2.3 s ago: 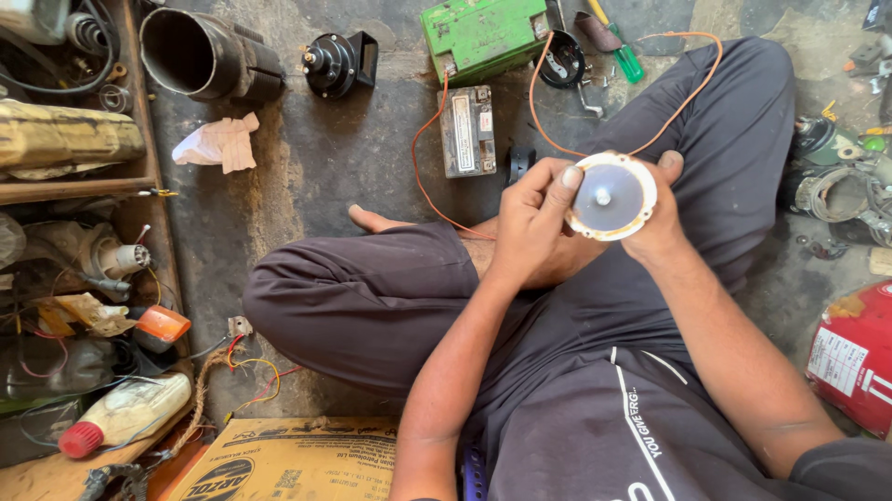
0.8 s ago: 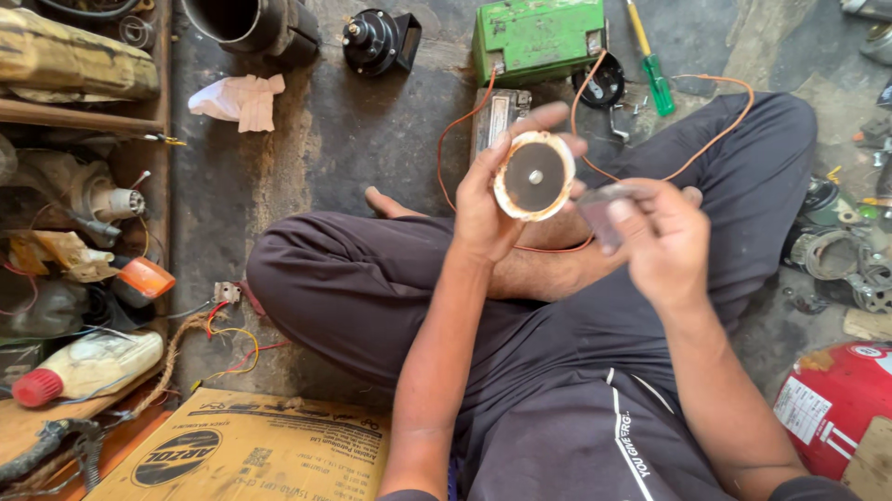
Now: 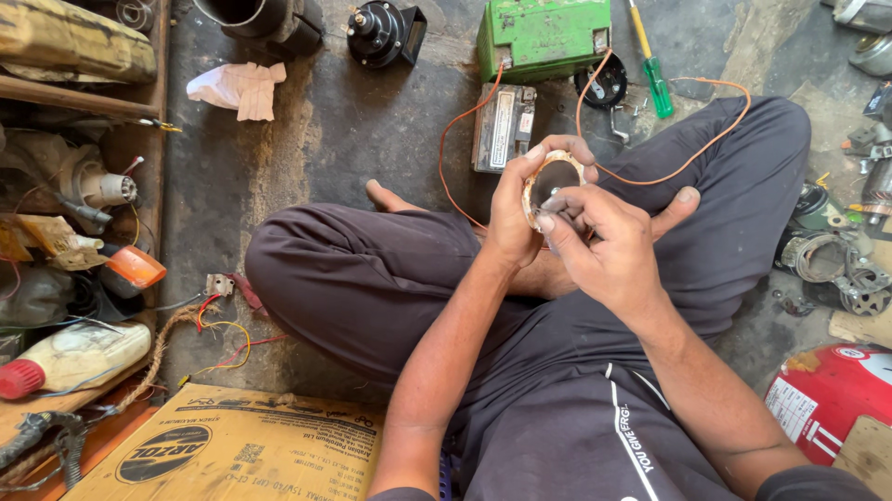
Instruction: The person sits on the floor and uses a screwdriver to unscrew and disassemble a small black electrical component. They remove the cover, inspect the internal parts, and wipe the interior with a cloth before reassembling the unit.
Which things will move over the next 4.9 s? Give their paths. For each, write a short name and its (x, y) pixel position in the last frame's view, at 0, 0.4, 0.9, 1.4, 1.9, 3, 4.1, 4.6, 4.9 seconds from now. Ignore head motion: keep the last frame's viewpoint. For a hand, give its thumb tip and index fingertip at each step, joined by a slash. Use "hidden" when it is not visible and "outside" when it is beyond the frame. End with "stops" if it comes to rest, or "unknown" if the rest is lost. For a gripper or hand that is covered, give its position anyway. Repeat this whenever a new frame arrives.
small piece of brown sandpaper: (574, 223) (572, 220) (581, 214) (580, 210) (583, 209) (591, 209) stops

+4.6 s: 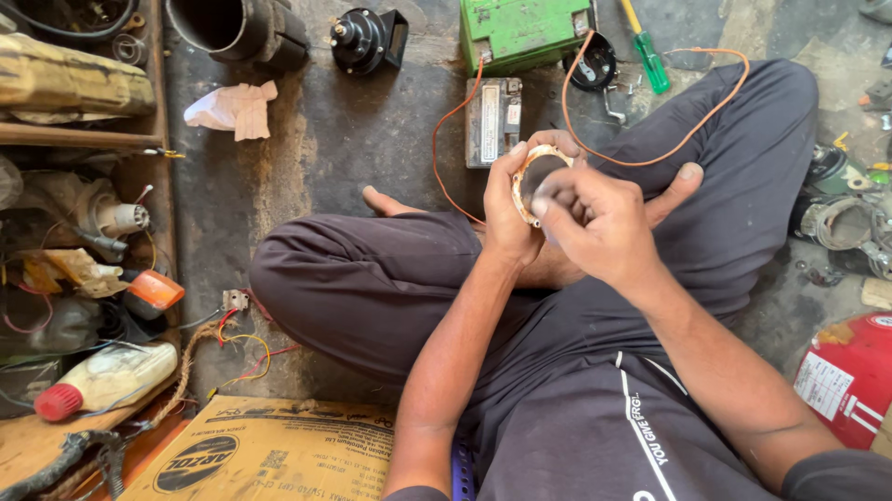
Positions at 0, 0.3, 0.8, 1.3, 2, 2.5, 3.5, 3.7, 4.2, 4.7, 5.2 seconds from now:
round horn diaphragm with white rim: (542, 182) (543, 184) (539, 184) (538, 185) (543, 194) (548, 193) (529, 178) (520, 180) (514, 173) (577, 186) (611, 184)
small piece of brown sandpaper: (569, 207) (565, 211) (558, 211) (565, 196) (583, 207) (586, 202) hidden hidden (627, 230) hidden hidden
left hand: (518, 148)/(568, 156) (517, 145)/(565, 154) (513, 147)/(559, 155) (514, 145)/(562, 152) (535, 157)/(574, 149) (531, 153)/(572, 146) (494, 134)/(557, 133) (487, 136)/(548, 137) (475, 134)/(537, 120) (530, 136)/(594, 130) (549, 162)/(531, 134)
right hand: (540, 208)/(545, 197) (538, 212)/(544, 202) (535, 207)/(538, 194) (547, 197)/(550, 184) (567, 212)/(567, 191) (563, 203)/(567, 181) (534, 237)/(515, 171) (533, 247)/(497, 193) (582, 217)/(596, 215) (598, 190)/(578, 180) (623, 201)/(608, 170)

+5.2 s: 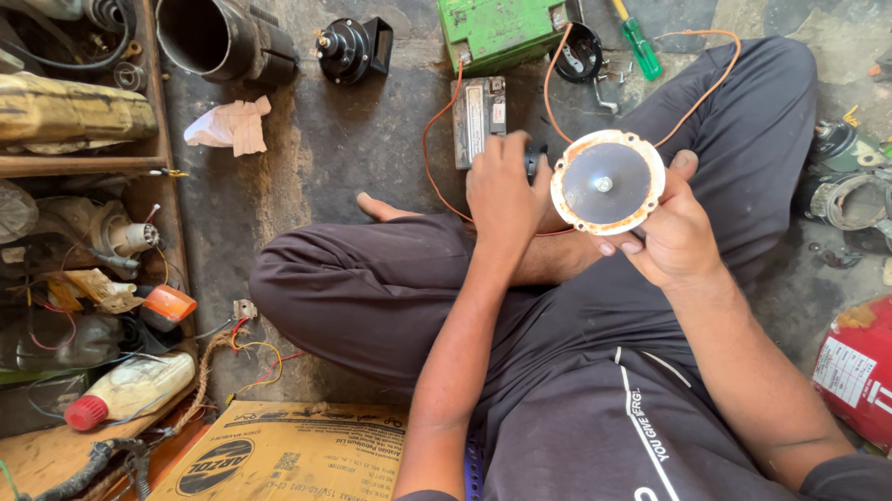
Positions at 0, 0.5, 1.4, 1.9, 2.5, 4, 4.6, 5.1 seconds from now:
round horn diaphragm with white rim: (606, 182) (612, 181) (660, 174) (602, 211) (528, 248) (581, 228) (574, 212) (580, 214)
black plastic horn housing: (532, 161) (536, 158) (543, 152) (514, 242) (499, 253) (536, 237) (533, 235) (540, 223)
small piece of brown sandpaper: hidden hidden hidden (666, 219) (583, 263) (632, 228) (646, 218) (644, 202)
left hand: (546, 162)/(525, 135) (548, 168)/(532, 131) (506, 156)/(516, 118) (459, 161)/(563, 138) (459, 164)/(582, 138) (522, 131)/(581, 136) (564, 203)/(581, 156) (569, 168)/(590, 162)
right hand: (620, 198)/(602, 168) (631, 199)/(615, 173) (696, 184)/(664, 153) (620, 228)/(621, 198) (537, 267)/(534, 238) (561, 248)/(584, 183) (587, 229)/(595, 172) (593, 192)/(600, 170)

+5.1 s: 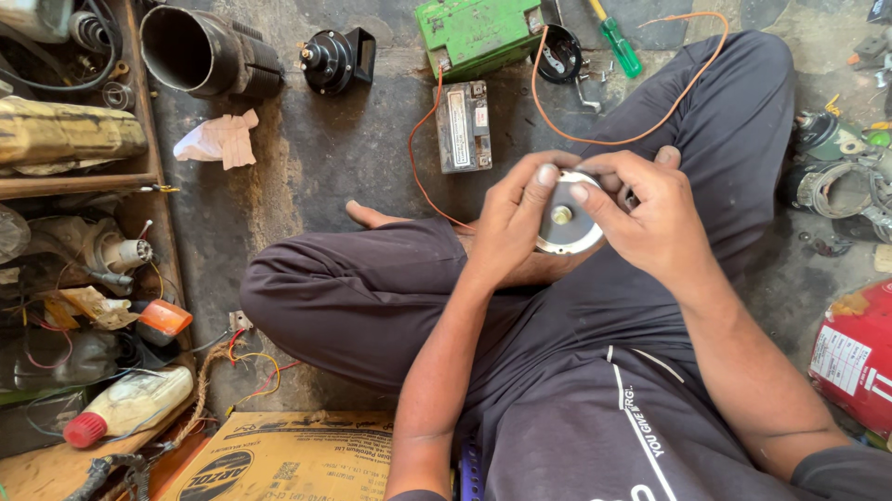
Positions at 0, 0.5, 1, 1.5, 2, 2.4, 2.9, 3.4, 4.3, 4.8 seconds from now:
round horn diaphragm with white rim: (564, 213) (567, 190) (563, 184) (558, 184) (556, 193) (555, 192) (557, 189) (559, 191) (566, 191) (569, 190)
black plastic horn housing: (526, 223) (532, 211) (545, 184) (540, 185) (529, 198) (527, 199) (535, 200) (538, 201) stops
small piece of brown sandpaper: (627, 199) (634, 181) (627, 190) (597, 189) (608, 180) (607, 178) (610, 182) (598, 188) (613, 179) (634, 171)
left hand: (551, 168)/(573, 161) (555, 211)/(561, 141) (561, 197)/(553, 138) (557, 200)/(548, 137) (552, 202)/(559, 147) (549, 199)/(557, 155) (554, 203)/(562, 155) (557, 205)/(568, 154) (565, 208)/(574, 155) (562, 207)/(568, 144)
right hand: (576, 191)/(582, 170) (593, 183)/(595, 143) (626, 188)/(632, 161) (589, 196)/(591, 176) (604, 210)/(612, 148) (613, 205)/(617, 159) (633, 175)/(627, 163) (608, 186)/(608, 170) (611, 187)/(611, 176) (635, 176)/(643, 160)

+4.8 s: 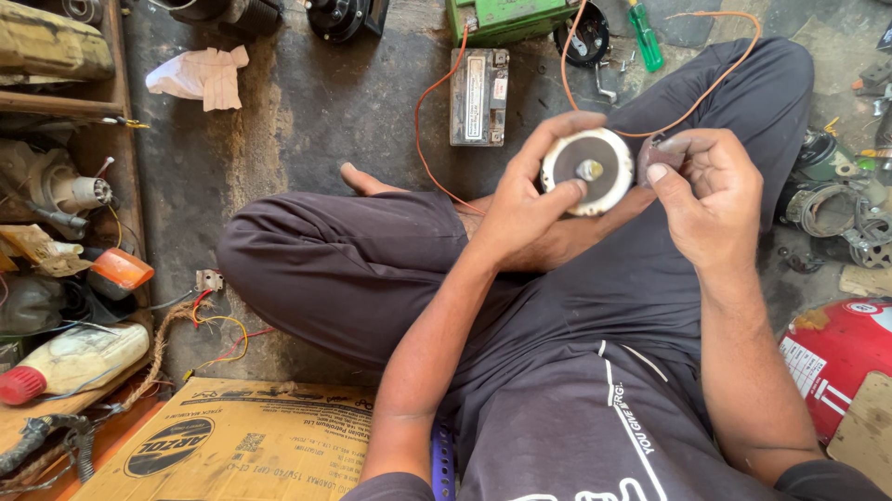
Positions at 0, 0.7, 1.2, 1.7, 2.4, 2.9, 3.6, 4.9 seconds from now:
round horn diaphragm with white rim: (588, 171) (586, 172) (599, 176) (616, 168) (652, 172) (692, 170) (595, 183) (592, 184)
black plastic horn housing: (560, 182) (559, 183) (570, 195) (574, 192) (584, 182) (582, 179) (558, 187) (558, 200)
small piece of brown sandpaper: (655, 160) (643, 201) (656, 195) (673, 191) hidden hidden (642, 205) (635, 209)
left hand: (579, 188)/(595, 121) (579, 191)/(604, 125) (568, 138)/(583, 114) (607, 181)/(609, 147) (569, 139)/(593, 133) (563, 136)/(589, 130) (548, 133)/(605, 132) (552, 137)/(607, 133)
right hand: (655, 165)/(666, 149) (604, 195)/(623, 166) (609, 185)/(620, 166) (626, 176)/(641, 165) (671, 170)/(671, 155) (739, 160)/(690, 159) (601, 198)/(611, 175) (599, 200)/(598, 180)

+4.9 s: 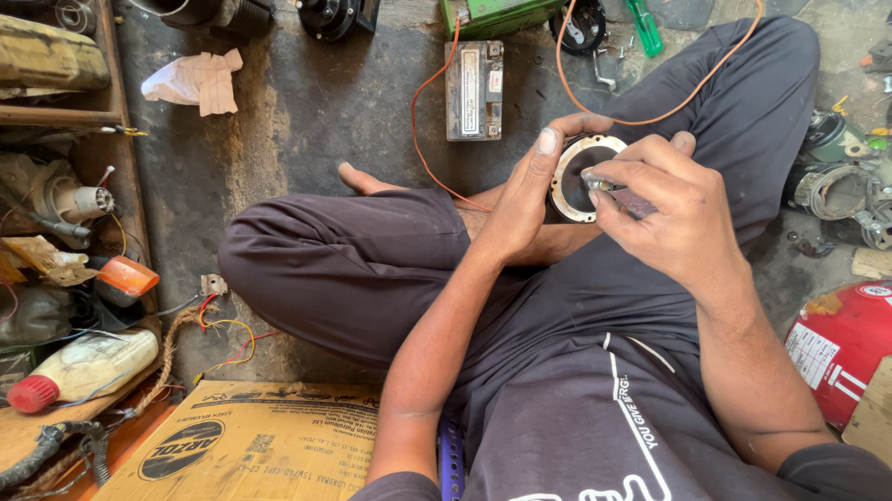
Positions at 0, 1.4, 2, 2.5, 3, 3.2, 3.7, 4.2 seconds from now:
black plastic horn housing: (555, 195) (581, 159) (569, 161) (572, 163) (585, 173) (597, 185) (600, 186) (613, 188)
small piece of brown sandpaper: (633, 202) (672, 169) (601, 173) (619, 185) (627, 192) (629, 213) (638, 212) (641, 216)
left hand: (546, 131)/(604, 125) (585, 184)/(590, 121) (578, 182)/(574, 114) (583, 188)/(583, 119) (598, 200)/(602, 130) (601, 212)/(614, 144) (600, 212)/(619, 145) (602, 217)/(622, 153)
right hand: (596, 194)/(595, 174) (649, 171)/(658, 129) (610, 175)/(601, 170) (602, 193)/(616, 171) (604, 213)/(608, 190) (608, 209)/(621, 201) (616, 193)/(633, 209) (628, 189)/(643, 190)

